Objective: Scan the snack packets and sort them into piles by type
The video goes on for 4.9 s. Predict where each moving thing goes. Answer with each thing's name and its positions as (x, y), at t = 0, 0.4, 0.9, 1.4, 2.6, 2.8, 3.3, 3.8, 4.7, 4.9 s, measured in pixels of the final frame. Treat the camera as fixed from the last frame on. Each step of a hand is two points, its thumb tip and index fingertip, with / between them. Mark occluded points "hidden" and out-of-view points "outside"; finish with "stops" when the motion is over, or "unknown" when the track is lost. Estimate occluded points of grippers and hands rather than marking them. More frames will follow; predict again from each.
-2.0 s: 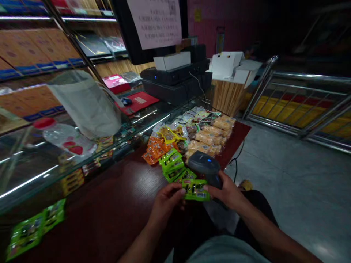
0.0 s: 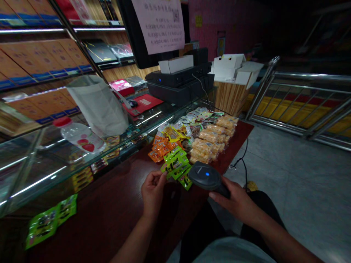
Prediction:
black barcode scanner: (208, 179) (208, 179) (217, 170) (219, 170) (226, 177) (224, 178) (182, 184) (170, 188) (183, 188) (186, 199)
green snack packet: (173, 167) (173, 167) (184, 174) (185, 172) (187, 176) stops
green snack packet: (42, 231) (42, 231) (42, 231) (42, 231) (57, 239) (47, 249) (151, 214) (144, 221) (135, 203) (135, 201)
left hand: (167, 173)/(163, 177) (167, 174)/(164, 177) (180, 179)/(174, 182) (179, 175)/(172, 183) (69, 245)/(63, 235) outside/(51, 248) (146, 219)/(149, 217) (148, 219)/(151, 217) (138, 204)/(137, 204) (137, 203)/(138, 200)
right hand: (209, 192)/(205, 182) (208, 193)/(205, 181) (215, 182)/(213, 176) (217, 183)/(217, 178) (225, 193)/(229, 197) (223, 193)/(227, 197) (179, 198)/(185, 204) (162, 209)/(170, 192) (179, 204)/(185, 202) (184, 216)/(189, 210)

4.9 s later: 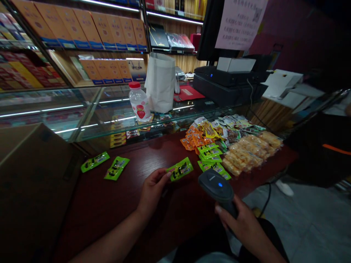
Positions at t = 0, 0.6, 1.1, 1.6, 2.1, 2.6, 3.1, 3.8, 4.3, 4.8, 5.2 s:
black barcode scanner: (219, 190) (230, 185) (253, 192) (268, 197) (266, 194) (265, 195) (272, 188) (288, 191) (297, 204) (309, 222) (311, 217)
green snack packet: (179, 169) (196, 158) (225, 161) (236, 165) (230, 164) (226, 165) (213, 168) (225, 188) stops
small black remote-like device: hidden hidden hidden hidden hidden hidden hidden hidden hidden (182, 229) (180, 237)
left hand: (173, 173)/(170, 172) (182, 163)/(176, 161) (208, 166)/(201, 163) (222, 170)/(211, 166) (221, 169)/(209, 165) (217, 168)/(207, 165) (209, 170)/(200, 168) (224, 189)/(211, 186) (186, 182)/(178, 184) (184, 244)/(173, 236) unknown
right hand: (216, 204)/(218, 201) (231, 200)/(223, 188) (257, 209)/(244, 188) (273, 213)/(257, 197) (271, 210)/(254, 190) (269, 209)/(254, 189) (274, 201)/(263, 191) (286, 203)/(284, 206) (293, 222)/(294, 227) (307, 242)/(309, 249) (306, 233)/(308, 243)

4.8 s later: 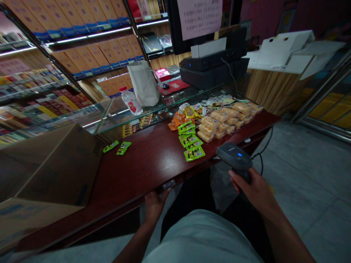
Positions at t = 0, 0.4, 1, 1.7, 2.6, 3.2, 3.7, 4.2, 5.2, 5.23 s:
black barcode scanner: (237, 159) (242, 157) (245, 158) (245, 159) (244, 159) (239, 159) (241, 153) (226, 145) (214, 136) (212, 138)
green snack packet: (124, 148) (124, 148) (124, 148) (124, 148) (124, 148) (124, 148) (124, 148) (152, 138) (178, 130) (178, 130)
small black remote-like device: (168, 185) (168, 190) (167, 199) (165, 197) hidden hidden hidden hidden hidden hidden
right hand: (230, 171)/(235, 177) (235, 167)/(240, 175) (237, 170)/(240, 174) (237, 170)/(241, 175) (237, 169)/(241, 176) (233, 169)/(237, 175) (233, 163)/(238, 171) (221, 152)/(225, 158) (205, 143)/(206, 143) (204, 145)/(205, 143)

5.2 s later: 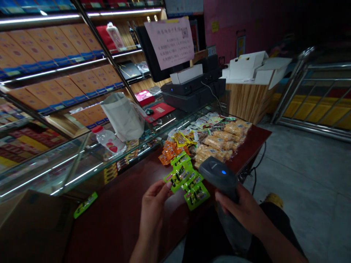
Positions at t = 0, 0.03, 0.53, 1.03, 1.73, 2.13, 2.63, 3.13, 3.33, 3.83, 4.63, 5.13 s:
black barcode scanner: (221, 178) (220, 181) (213, 193) (215, 193) (232, 185) (239, 186) (230, 186) (227, 189) (223, 191) (227, 182) (217, 189) (215, 190)
green snack packet: (177, 178) (176, 177) (171, 173) (173, 173) (192, 181) (191, 183) (191, 183) (191, 183) (191, 183) (191, 183) hidden hidden
green snack packet: (86, 205) (86, 205) (86, 205) (86, 205) (86, 205) (86, 205) (136, 195) (141, 200) (158, 196) (208, 205) (178, 173) (178, 173)
left hand: (174, 184)/(169, 181) (172, 183)/(168, 180) (167, 180)/(162, 178) (169, 180)/(164, 179) (185, 183)/(180, 189) (131, 185)/(127, 188) (135, 199)/(135, 191) (144, 202)/(136, 201) (159, 196)/(155, 197) (201, 206)/(199, 205) (174, 181)/(173, 183) (173, 180)/(171, 181)
right hand: (214, 193)/(214, 188) (213, 197)/(212, 188) (212, 209)/(206, 190) (213, 208)/(208, 191) (227, 198)/(228, 194) (234, 202)/(239, 202) (225, 201)/(231, 200) (224, 204)/(226, 198) (218, 205)/(221, 199) (219, 198)/(218, 186) (217, 207)/(212, 196) (215, 206)/(208, 190)

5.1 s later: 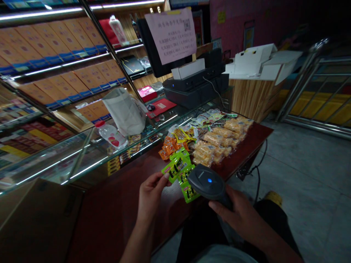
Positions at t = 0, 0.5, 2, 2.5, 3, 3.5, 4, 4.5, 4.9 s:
black barcode scanner: (210, 185) (210, 185) (229, 169) (230, 140) (232, 142) (234, 157) (223, 156) (218, 156) (206, 149)
green snack packet: (175, 168) (174, 168) (183, 171) stops
green snack packet: (179, 157) (179, 157) (179, 157) (179, 157) (179, 157) (179, 157) (177, 156) (173, 152) (182, 158)
left hand: (170, 174)/(169, 175) (170, 175)/(169, 174) (165, 236)/(156, 219) unknown
right hand: (208, 200)/(203, 185) (209, 200)/(203, 185) (222, 183)/(227, 190) (220, 151)/(225, 156) (224, 152)/(227, 157) (230, 169)/(232, 174) (220, 167)/(223, 171) (215, 167)/(218, 169) (200, 161)/(203, 161)

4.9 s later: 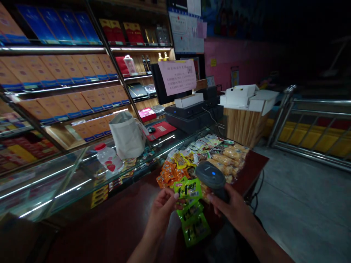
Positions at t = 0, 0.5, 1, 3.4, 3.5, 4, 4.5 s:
black barcode scanner: (212, 180) (210, 186) (194, 204) hidden (226, 197) (224, 191) (225, 194)
green snack packet: (188, 189) (174, 189) (159, 184) (58, 245) (58, 243) (72, 232) (72, 232)
left hand: (179, 194)/(173, 200) (169, 195)/(168, 195) (159, 191)/(157, 189) (95, 218)/(77, 225) (95, 218)/(76, 225) (153, 207)/(155, 204) (180, 190)/(175, 187)
right hand: (207, 194)/(209, 193) (202, 199)/(207, 199) (189, 221)/(191, 217) unknown

